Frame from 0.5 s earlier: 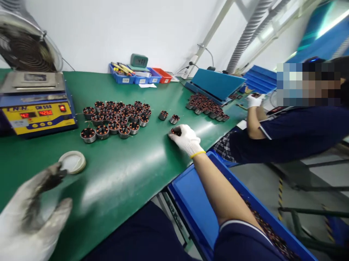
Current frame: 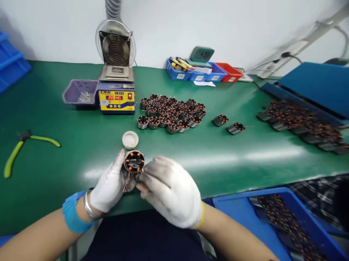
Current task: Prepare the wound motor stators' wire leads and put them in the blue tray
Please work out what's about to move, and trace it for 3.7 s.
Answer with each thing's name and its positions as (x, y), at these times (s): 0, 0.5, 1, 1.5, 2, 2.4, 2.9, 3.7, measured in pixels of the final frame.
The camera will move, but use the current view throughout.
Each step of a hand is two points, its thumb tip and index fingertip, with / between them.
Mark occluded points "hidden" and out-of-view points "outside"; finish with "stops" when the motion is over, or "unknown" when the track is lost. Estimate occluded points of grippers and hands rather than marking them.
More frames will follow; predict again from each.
copper-wound motor stator: (134, 162) (137, 169) (137, 172) (140, 169) (138, 167) (150, 161) (151, 147) (146, 140)
right hand: (139, 190)/(138, 181) (135, 147)/(140, 153) (143, 165)/(136, 174) (145, 162)/(145, 170) (142, 175)/(136, 149) (150, 166)/(148, 149) (151, 154)/(150, 139) (146, 147)/(143, 131)

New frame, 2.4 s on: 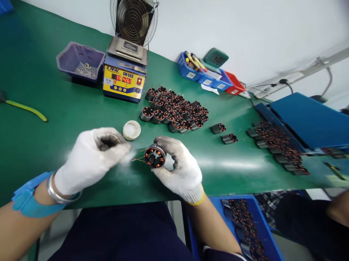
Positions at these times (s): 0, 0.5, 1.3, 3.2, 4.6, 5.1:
copper-wound motor stator: (155, 157) (155, 142) (150, 133) (139, 17) (241, 244) hidden
right hand: (154, 162)/(156, 144) (153, 149)/(157, 133) (149, 141)/(148, 123) (136, 29)/(140, 22) (237, 235)/(239, 242) (241, 176)/(271, 174)

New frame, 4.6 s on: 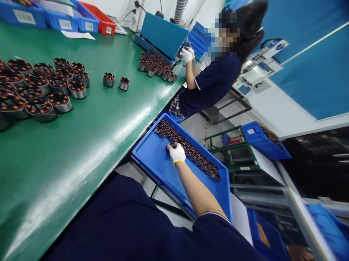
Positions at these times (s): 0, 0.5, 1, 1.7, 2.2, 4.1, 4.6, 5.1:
copper-wound motor stator: (124, 83) (124, 83) (116, 92) outside outside hidden hidden outside
right hand: (168, 144)/(171, 146) (142, 112)/(153, 95) (110, 98)/(113, 95) unknown

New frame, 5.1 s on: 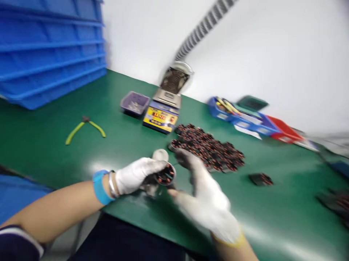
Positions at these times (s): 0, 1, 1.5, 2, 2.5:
copper-wound motor stator: (165, 174) (183, 175) (185, 171) (186, 168) (178, 167)
left hand: (170, 160)/(171, 176) (166, 161)/(157, 169) (167, 157)/(160, 161) (169, 182)/(160, 144) (161, 165)/(163, 145)
right hand: (167, 183)/(175, 154) (187, 180)/(184, 164) unknown

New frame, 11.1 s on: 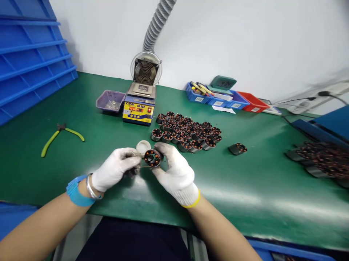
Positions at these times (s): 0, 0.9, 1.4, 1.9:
copper-wound motor stator: (153, 158) (161, 154) (157, 153) (154, 153)
left hand: (143, 157)/(134, 167) (140, 156)/(133, 136) (144, 156)/(144, 142) (145, 157)/(144, 141)
right hand: (156, 162)/(154, 147) (162, 162)/(164, 147) (157, 159)/(157, 150) (155, 159)/(155, 149)

